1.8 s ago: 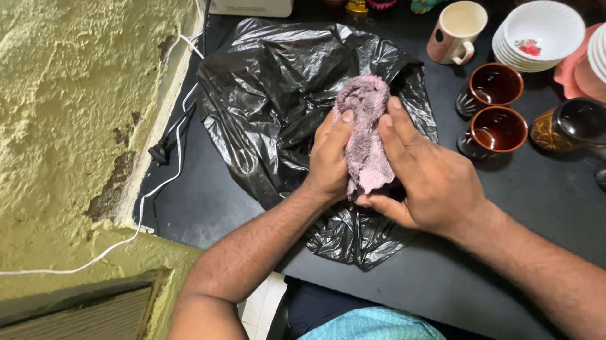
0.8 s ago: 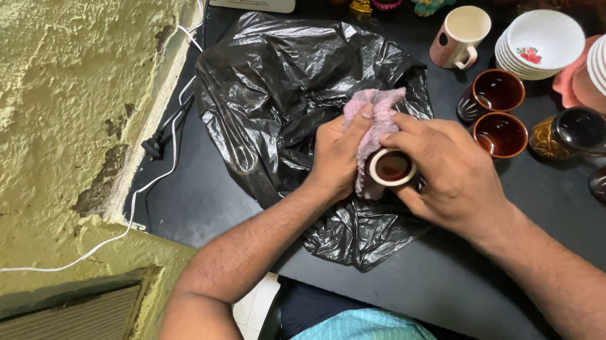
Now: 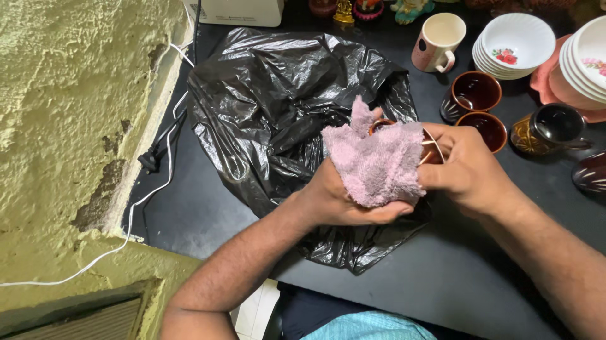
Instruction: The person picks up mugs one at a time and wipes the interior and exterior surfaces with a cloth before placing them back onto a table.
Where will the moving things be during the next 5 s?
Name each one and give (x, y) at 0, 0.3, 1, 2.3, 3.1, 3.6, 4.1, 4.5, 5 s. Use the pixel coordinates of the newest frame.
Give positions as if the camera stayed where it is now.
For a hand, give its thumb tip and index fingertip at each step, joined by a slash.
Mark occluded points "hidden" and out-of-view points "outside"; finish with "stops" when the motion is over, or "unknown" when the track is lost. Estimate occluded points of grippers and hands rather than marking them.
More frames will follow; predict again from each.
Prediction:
pink cloth: (374, 161) (379, 159) (362, 164) (373, 155) (369, 169) (370, 160) (374, 157) (388, 177) (378, 165)
brown glazed mug with white leaf pattern: (405, 151) (410, 150) (400, 174) (399, 160) (395, 149) (398, 140) (411, 151) (427, 168) (408, 156)
left hand: (404, 212)/(407, 162) (392, 211)/(395, 159) (365, 199)/(395, 153) (379, 158)/(401, 159) (374, 146)/(396, 145) (388, 157)/(404, 143) (407, 194)/(418, 167) (404, 212)/(418, 184) (399, 178)/(410, 162)
right hand: (417, 174)/(390, 139) (404, 188)/(391, 131) (375, 191)/(398, 133) (376, 173)/(386, 136) (385, 188)/(379, 162) (394, 160)/(400, 114) (437, 113)/(392, 135) (423, 188)/(415, 132) (391, 189)/(397, 135)

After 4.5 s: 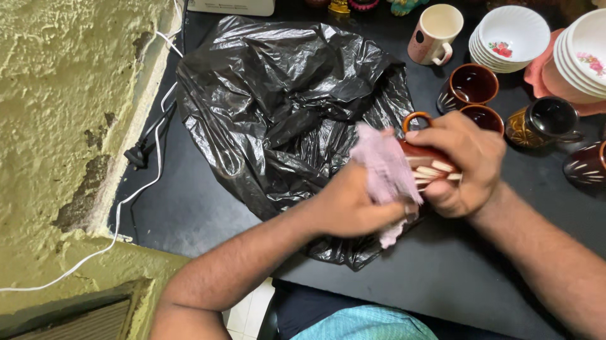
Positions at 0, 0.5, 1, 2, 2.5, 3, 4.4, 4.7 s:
pink cloth: (386, 175) (376, 163) (371, 146) (377, 137) (353, 123) (349, 124) (418, 127) (494, 87)
brown glazed mug with white leaf pattern: (426, 165) (407, 153) (405, 140) (457, 100) (404, 139) (415, 125) (451, 124) (530, 84)
left hand: (403, 209)/(417, 181) (397, 175)/(408, 158) (402, 182)/(409, 157) (398, 195)/(406, 175) (385, 204)/(398, 173) (365, 179)/(386, 150) (425, 159)/(445, 100) (537, 131)/outside
right hand: (424, 185)/(414, 129) (389, 186)/(396, 132) (434, 115)/(398, 107) (519, 68)/(439, 70) (394, 171)/(412, 99) (393, 156)/(428, 83) (429, 149)/(446, 76) (501, 124)/(548, 17)

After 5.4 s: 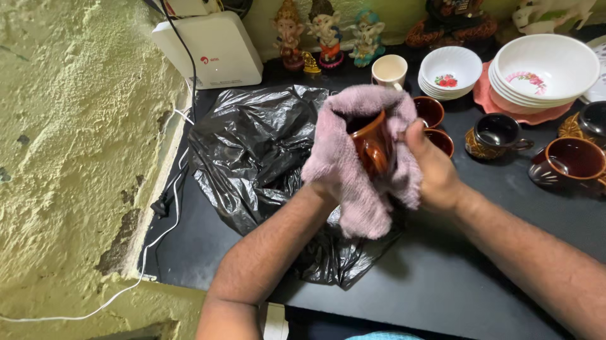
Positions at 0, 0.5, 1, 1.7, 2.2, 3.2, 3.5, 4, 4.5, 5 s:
pink cloth: (352, 159) (349, 150) (341, 135) (350, 142) (340, 135) (341, 146) (342, 138) (380, 163) (403, 155) (372, 145)
brown glazed mug with white leaf pattern: (369, 142) (370, 125) (359, 108) (373, 138) (357, 119) (363, 133) (363, 120) (405, 153) (424, 154) (393, 130)
left hand: (353, 124)/(389, 101) (314, 101)/(373, 85) (301, 128)/(367, 77) (344, 143)/(367, 87) (325, 120)/(362, 90) (337, 121)/(364, 116) (340, 118)/(367, 103) (392, 150)/(394, 119) (424, 190)/(415, 140) (385, 145)/(383, 111)
right hand: (415, 134)/(380, 129) (383, 159)/(404, 90) (432, 136)/(411, 117) (368, 186)/(370, 122) (374, 245)/(355, 153) (360, 233)/(381, 123) (348, 244)/(367, 135) (387, 201)/(395, 83) (529, 151)/(441, 57) (417, 165)/(420, 122)

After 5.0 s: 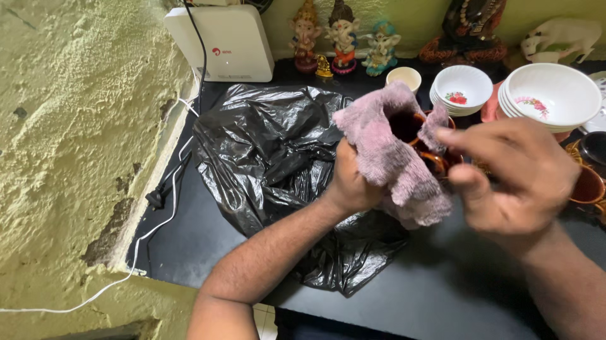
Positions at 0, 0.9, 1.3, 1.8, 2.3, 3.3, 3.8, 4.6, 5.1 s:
pink cloth: (390, 151) (373, 146) (385, 149) (393, 141) (387, 152) (394, 165) (400, 139) (402, 129) (397, 114)
brown glazed mug with white leaf pattern: (412, 137) (389, 152) (428, 161) (428, 108) (401, 131) (396, 178) (411, 112) (366, 112) (388, 126)
left hand: (404, 152)/(403, 118) (435, 157)/(418, 115) (404, 150)/(399, 122) (404, 144)/(408, 125) (420, 173)/(393, 88) (396, 176)/(413, 164) (410, 157)/(410, 116) (351, 149)/(376, 107) (406, 166)/(391, 124)
right hand: (443, 172)/(444, 131) (417, 157)/(442, 146) (449, 128)/(455, 134) (450, 139)/(459, 135) (422, 182)/(429, 157) (410, 191)/(422, 181) (448, 121)/(462, 117) (449, 149)/(447, 129) (485, 149)/(411, 112)

